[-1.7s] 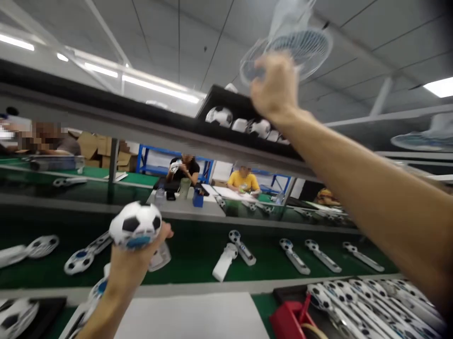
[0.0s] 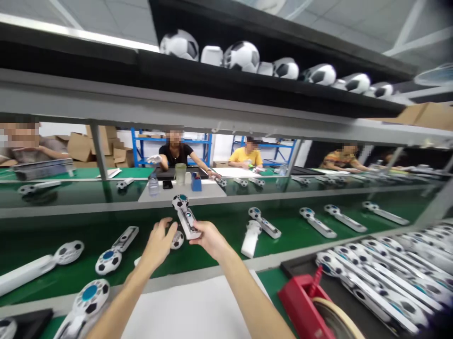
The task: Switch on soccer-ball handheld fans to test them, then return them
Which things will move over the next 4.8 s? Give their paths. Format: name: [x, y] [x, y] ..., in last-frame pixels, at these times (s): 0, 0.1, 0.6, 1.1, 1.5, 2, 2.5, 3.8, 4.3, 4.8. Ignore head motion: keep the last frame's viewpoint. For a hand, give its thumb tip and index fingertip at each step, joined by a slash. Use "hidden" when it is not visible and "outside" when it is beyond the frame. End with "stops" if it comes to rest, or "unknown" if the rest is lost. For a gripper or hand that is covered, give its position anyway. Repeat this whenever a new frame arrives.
soccer-ball handheld fan: [186, 217] [201, 221] [275, 223] stops
soccer-ball handheld fan: [173, 241] [173, 241] [170, 241] [165, 217] [152, 223] [153, 231] [156, 224] [135, 234] [145, 253] [154, 269]
soccer-ball handheld fan: [251, 238] [251, 238] [266, 234] [236, 208] [211, 205] [205, 215] [199, 213] [215, 228] [237, 228] [246, 228]
left hand: [175, 225]/[174, 222] [177, 240]/[171, 232] [173, 231]/[167, 230] [172, 224]/[171, 206] [149, 227]/[166, 203] [161, 244]/[182, 212] [175, 246]/[176, 206] [163, 222]/[165, 219] unknown
right hand: [189, 223]/[186, 228] [200, 224]/[199, 227] [250, 231]/[258, 226] [237, 204]/[233, 205] [226, 214]/[214, 199] [212, 225]/[216, 196] [211, 227]/[215, 193] [221, 214]/[221, 208] unknown

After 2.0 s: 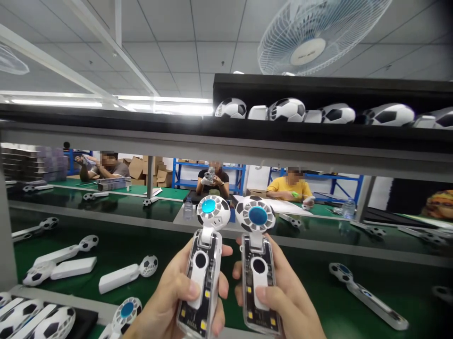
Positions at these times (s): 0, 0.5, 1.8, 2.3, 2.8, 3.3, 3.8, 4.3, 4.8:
soccer-ball handheld fan: [204, 266] [206, 257] [196, 264] [197, 282] [198, 297] [207, 331] outside outside outside
soccer-ball handheld fan: [258, 264] [252, 261] [273, 281] [288, 284] [296, 285] [300, 286] [359, 302] stops
soccer-ball handheld fan: [150, 267] [150, 267] [150, 267] [150, 267] [150, 267] [150, 267] [242, 272] [256, 281] [257, 286]
left hand: [204, 280]/[223, 247] [216, 287]/[215, 239] [205, 255]/[205, 251] unknown
right hand: [254, 272]/[255, 235] [253, 274]/[255, 231] [266, 261]/[264, 252] unknown

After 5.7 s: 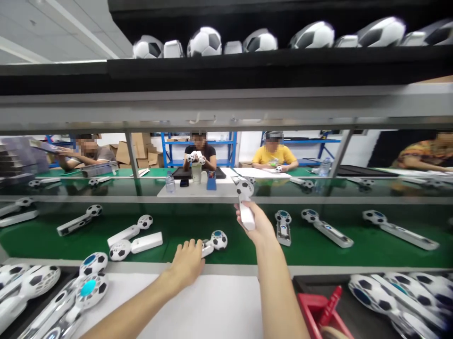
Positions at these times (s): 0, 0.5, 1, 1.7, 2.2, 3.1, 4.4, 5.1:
soccer-ball handheld fan: [245, 202] [233, 203] [154, 197] [83, 197] outside outside [224, 203] [235, 222]
soccer-ball handheld fan: [210, 246] [203, 238] [94, 207] outside hidden hidden hidden [169, 225]
left hand: [206, 258]/[203, 246] [211, 242]/[208, 245] [136, 217]/[155, 205] [125, 228]/[131, 197] [121, 229]/[138, 194] [123, 229]/[139, 203] unknown
right hand: [244, 198]/[241, 200] [230, 195]/[226, 197] [199, 207]/[193, 195] [167, 223]/[193, 189] [154, 229]/[183, 189] [154, 224]/[177, 192] [241, 196]/[245, 192] [246, 227]/[250, 221]

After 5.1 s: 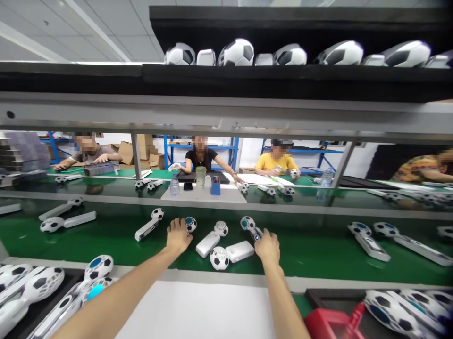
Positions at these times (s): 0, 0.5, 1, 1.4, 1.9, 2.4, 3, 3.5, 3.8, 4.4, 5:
soccer-ball handheld fan: [254, 231] [265, 238] stops
soccer-ball handheld fan: [184, 231] [189, 240] stops
soccer-ball handheld fan: [212, 239] [220, 237] [206, 225] [162, 219] [145, 227] [144, 225] [140, 227] [142, 229] stops
soccer-ball handheld fan: [231, 254] [237, 257] [242, 216] [223, 211] [202, 216] [207, 213] [210, 215] [210, 216] [210, 216] stops
left hand: [194, 230]/[191, 222] [224, 241]/[221, 233] [209, 220]/[212, 219] [170, 226]/[174, 208] [151, 235]/[170, 216] [154, 247]/[166, 218] [149, 261]/[165, 215] [151, 265]/[167, 218] [151, 263]/[169, 218] [157, 257]/[170, 218] [159, 247]/[170, 219]
right hand: [253, 235]/[257, 228] [243, 251]/[245, 249] [242, 204]/[237, 211] [222, 212]/[215, 209] [205, 224]/[187, 209] [191, 230]/[205, 195] [192, 233]/[205, 197] [194, 235]/[211, 196] [194, 237]/[210, 195] [195, 238]/[210, 198] [195, 234]/[209, 199]

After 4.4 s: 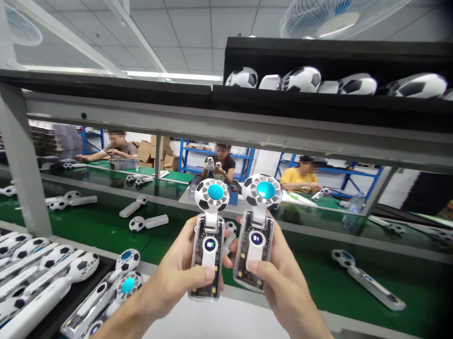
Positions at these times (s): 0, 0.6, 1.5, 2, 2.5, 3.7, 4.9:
soccer-ball handheld fan: [210, 239] [207, 239] [147, 241] [186, 242] [218, 244] [238, 254] [238, 254]
soccer-ball handheld fan: [256, 234] [252, 235] [283, 242] [294, 244] [299, 272] stops
soccer-ball handheld fan: [149, 222] [149, 222] [149, 222] [149, 222] [149, 222] [196, 252] [179, 214]
soccer-ball handheld fan: [192, 230] [192, 230] [192, 230] [237, 240] [270, 246] [278, 234] [244, 232]
left hand: [220, 267]/[219, 228] [218, 257]/[219, 229] [167, 228]/[161, 228] [210, 223]/[201, 224] [220, 236]/[214, 231] [178, 243]/[174, 247] [206, 240]/[199, 211]

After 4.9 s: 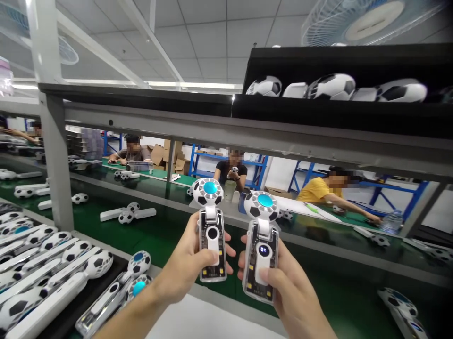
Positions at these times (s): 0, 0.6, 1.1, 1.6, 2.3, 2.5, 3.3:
soccer-ball handheld fan: [210, 231] [211, 232] [210, 231] [209, 232] [198, 240] stops
soccer-ball handheld fan: [261, 247] [258, 251] [263, 252] [267, 252] [326, 273] stops
left hand: [221, 252]/[213, 219] [220, 256]/[220, 230] [219, 256]/[221, 231] [220, 255]/[221, 233] [229, 261]/[220, 239] [230, 262]/[220, 238] [225, 265]/[221, 242]
right hand: [256, 261]/[249, 237] [258, 268]/[247, 241] [258, 271]/[250, 240] [255, 271]/[253, 236] [290, 304]/[266, 235] [286, 302]/[268, 237] [292, 302]/[270, 244]

